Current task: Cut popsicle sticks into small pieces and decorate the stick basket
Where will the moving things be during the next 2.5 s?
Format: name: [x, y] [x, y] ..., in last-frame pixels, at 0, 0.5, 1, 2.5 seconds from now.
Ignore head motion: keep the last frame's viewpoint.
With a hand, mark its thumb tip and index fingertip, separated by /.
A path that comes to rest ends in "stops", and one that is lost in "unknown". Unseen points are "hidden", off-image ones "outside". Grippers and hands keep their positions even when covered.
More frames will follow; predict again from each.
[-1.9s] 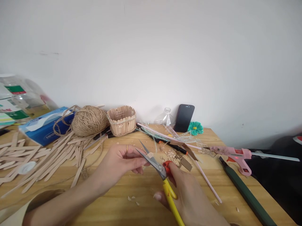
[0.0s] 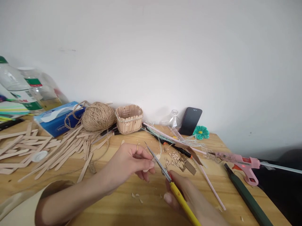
yellow and red scissors: [169, 179] [169, 179] [167, 179] [198, 158]
short popsicle stick piece: [156, 158] [157, 159] [158, 161] [141, 151]
left hand: [157, 165]/[153, 166] [158, 163]/[153, 165] [159, 168]/[154, 169] [142, 153]/[142, 152]
right hand: [162, 191]/[167, 193] [160, 193]/[170, 195] [160, 194]/[164, 190] [193, 162]/[187, 173]

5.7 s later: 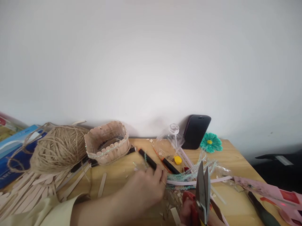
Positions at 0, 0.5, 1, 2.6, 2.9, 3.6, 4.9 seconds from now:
yellow and red scissors: hidden hidden [201, 211] hidden outside outside outside
tiny wooden chip: [150, 141] [150, 141] hidden outside outside outside outside
bunch of pipe cleaners: [182, 181] [164, 183] stops
left hand: [157, 180]/[166, 170] [155, 152]/[161, 155] [160, 152]/[163, 158] outside outside outside outside

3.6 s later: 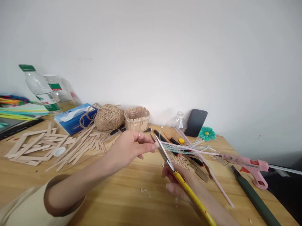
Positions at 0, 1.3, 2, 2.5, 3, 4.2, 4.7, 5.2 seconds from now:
yellow and red scissors: [172, 169] [170, 170] [170, 168] [170, 170] [170, 170] [198, 162] [195, 167] [193, 168]
tiny wooden chip: [157, 146] [154, 146] [156, 147] [156, 148] [157, 148] [164, 163] [168, 171] [169, 177]
left hand: [156, 146]/[156, 148] [154, 145]/[155, 148] [156, 146]/[157, 148] [156, 146]/[157, 149] [156, 147]/[157, 148] [164, 160]/[164, 163] [167, 169]/[166, 172] [172, 178]/[169, 175]
right hand: [162, 183]/[166, 181] [159, 181]/[171, 185] [163, 180]/[168, 185] [158, 180]/[170, 186] [156, 179]/[172, 187] [170, 168]/[174, 167] [168, 172]/[174, 172] [169, 179]/[175, 177]

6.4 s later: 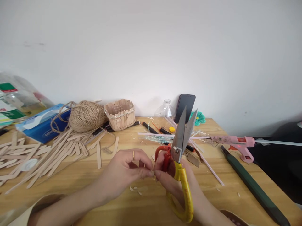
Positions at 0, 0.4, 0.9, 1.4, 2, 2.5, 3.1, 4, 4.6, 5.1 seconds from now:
yellow and red scissors: [177, 157] [178, 157] [171, 153] [154, 164] stops
tiny wooden chip: [154, 172] [153, 168] [148, 159] [135, 141] [135, 142] [136, 142] [134, 144] [134, 143] [134, 144] [137, 142]
left hand: [154, 172]/[153, 173] [151, 168]/[151, 168] [145, 159]/[145, 161] [135, 142]/[134, 143] [137, 142]/[136, 145] stops
right hand: [155, 172]/[157, 169] [154, 169]/[159, 165] [153, 168]/[156, 166] [141, 181]/[148, 175] [144, 181]/[149, 178] [143, 182]/[152, 182] [141, 178]/[152, 181] [138, 179]/[152, 182] [137, 182]/[156, 182] [140, 180]/[153, 181]

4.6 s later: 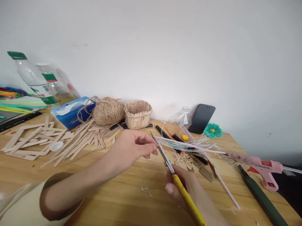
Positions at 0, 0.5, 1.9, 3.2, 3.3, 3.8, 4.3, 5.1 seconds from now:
yellow and red scissors: [172, 171] [173, 170] [197, 154] [181, 157] [182, 157] [183, 157] [192, 157] [189, 155]
tiny wooden chip: [157, 146] [159, 146] hidden [167, 140] [167, 140] [168, 150] [173, 164] [174, 166]
left hand: [156, 147]/[157, 150] [158, 147]/[158, 149] [157, 155]/[159, 157] [167, 140]/[167, 140] [167, 139]/[166, 140] [170, 150]/[165, 146] [174, 162]/[172, 160] [175, 167]/[173, 166]
right hand: [158, 184]/[172, 189] [162, 183]/[169, 187] [193, 156]/[187, 171] [174, 165]/[174, 175] [173, 165]/[174, 176] [172, 167]/[176, 175] [174, 164]/[177, 171] [173, 167]/[176, 173]

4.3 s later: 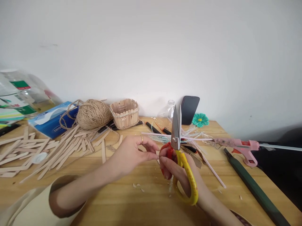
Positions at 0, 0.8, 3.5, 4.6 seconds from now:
yellow and red scissors: [176, 147] [174, 146] [174, 142] [222, 147]
tiny wooden chip: [159, 157] [160, 158] hidden [199, 146]
red and pink paper craft: hidden [293, 100] [267, 92] hidden
left hand: [159, 155]/[158, 153] [161, 159]/[159, 158] [268, 101]/[262, 104] unknown
right hand: [159, 157]/[163, 163] [160, 159]/[162, 165] [170, 137]/[166, 134] [205, 144]/[199, 154]

